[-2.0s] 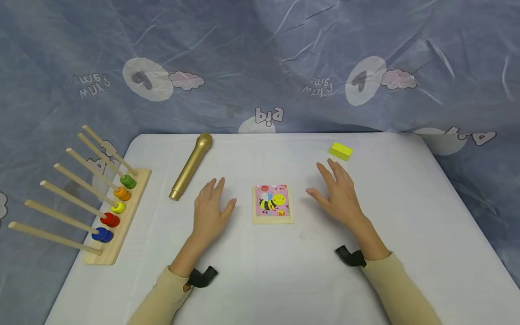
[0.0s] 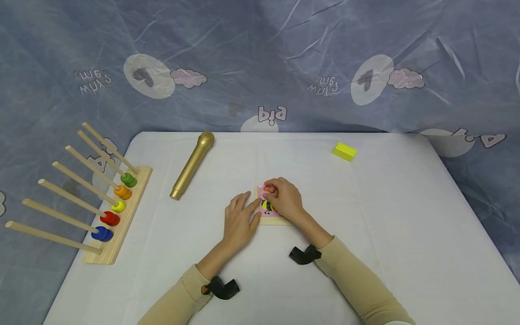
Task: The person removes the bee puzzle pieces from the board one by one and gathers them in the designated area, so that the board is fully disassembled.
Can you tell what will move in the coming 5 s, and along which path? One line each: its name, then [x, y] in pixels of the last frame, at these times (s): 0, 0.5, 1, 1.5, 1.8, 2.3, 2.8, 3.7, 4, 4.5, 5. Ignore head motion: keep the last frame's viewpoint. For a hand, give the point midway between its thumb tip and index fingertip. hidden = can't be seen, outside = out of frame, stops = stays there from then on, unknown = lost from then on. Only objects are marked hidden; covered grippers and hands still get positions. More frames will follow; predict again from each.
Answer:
pink corner puzzle piece with red mark: [264, 190] [264, 191] [264, 190] [264, 187] [279, 184] [318, 180] stops
right hand: [270, 191] [270, 191] [270, 190] [273, 186] [289, 181] [327, 177] [327, 178] [305, 176] [288, 179] [277, 184] [277, 187]

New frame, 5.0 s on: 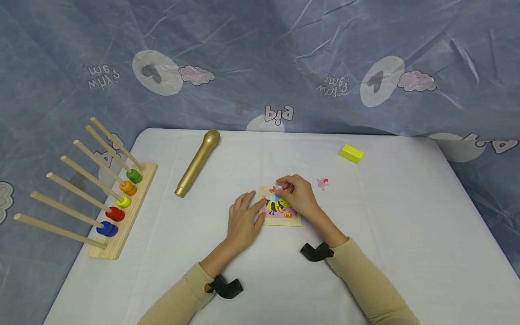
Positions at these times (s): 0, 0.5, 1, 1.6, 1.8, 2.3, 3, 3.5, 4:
pink edge puzzle piece with wing tip: [278, 190] [278, 190] [278, 189] [279, 186] [289, 184] [335, 181] [335, 183] [334, 183] hidden
right hand: [283, 187] [284, 190] [284, 190] [289, 184] [298, 179] [345, 175] [345, 179] [345, 178] [323, 175]

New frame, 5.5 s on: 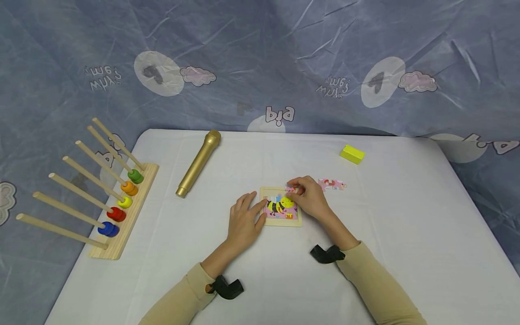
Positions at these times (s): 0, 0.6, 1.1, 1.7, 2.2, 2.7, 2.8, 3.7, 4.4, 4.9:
pink corner puzzle piece with yellow tab: [292, 190] [292, 190] [291, 189] [314, 185] [353, 183] [352, 186] [351, 186] hidden [352, 186] [352, 186]
right hand: [294, 190] [294, 191] [295, 189] [321, 182] [361, 179] [360, 181] [359, 181] [350, 177] [291, 189] [276, 197]

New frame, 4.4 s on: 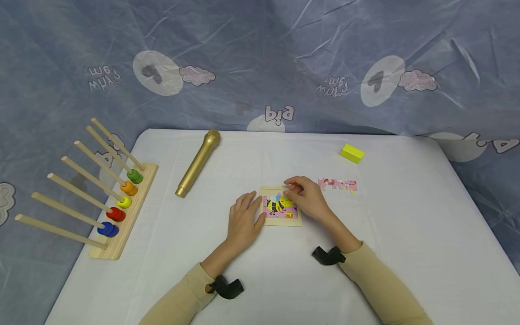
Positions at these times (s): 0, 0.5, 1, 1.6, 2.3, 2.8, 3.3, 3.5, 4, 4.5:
pink puzzle piece with bee tail: [269, 201] [269, 201] [268, 201] [269, 201] [269, 201] [274, 199] [310, 194] [324, 192] stops
right hand: [291, 189] [275, 196] [274, 199] [275, 201] [277, 199] [282, 193] [319, 188] [333, 188] [335, 191] [334, 192]

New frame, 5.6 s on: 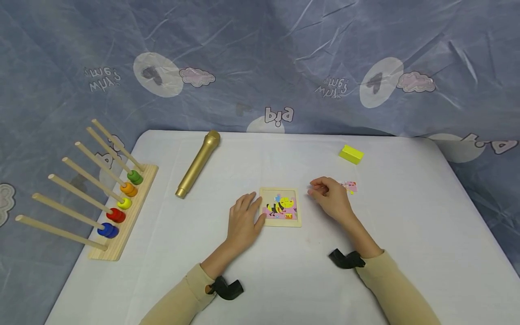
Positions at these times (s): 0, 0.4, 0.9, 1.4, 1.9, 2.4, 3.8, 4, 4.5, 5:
right hand: [316, 189] [291, 195] [285, 199] [285, 202] stops

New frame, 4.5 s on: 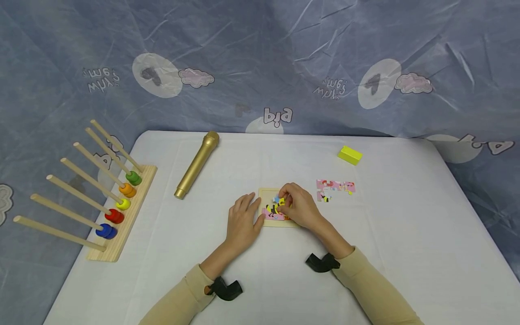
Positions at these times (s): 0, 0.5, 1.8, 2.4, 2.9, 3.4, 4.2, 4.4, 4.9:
puzzle piece with bee stripes and blue wing: [279, 202] [280, 202] [290, 193] [341, 191] [337, 196] [337, 196] [337, 196] [337, 196] hidden
right hand: [284, 204] [284, 204] [299, 192] [350, 189] [347, 194] [347, 195] [347, 197] [347, 198] [331, 190]

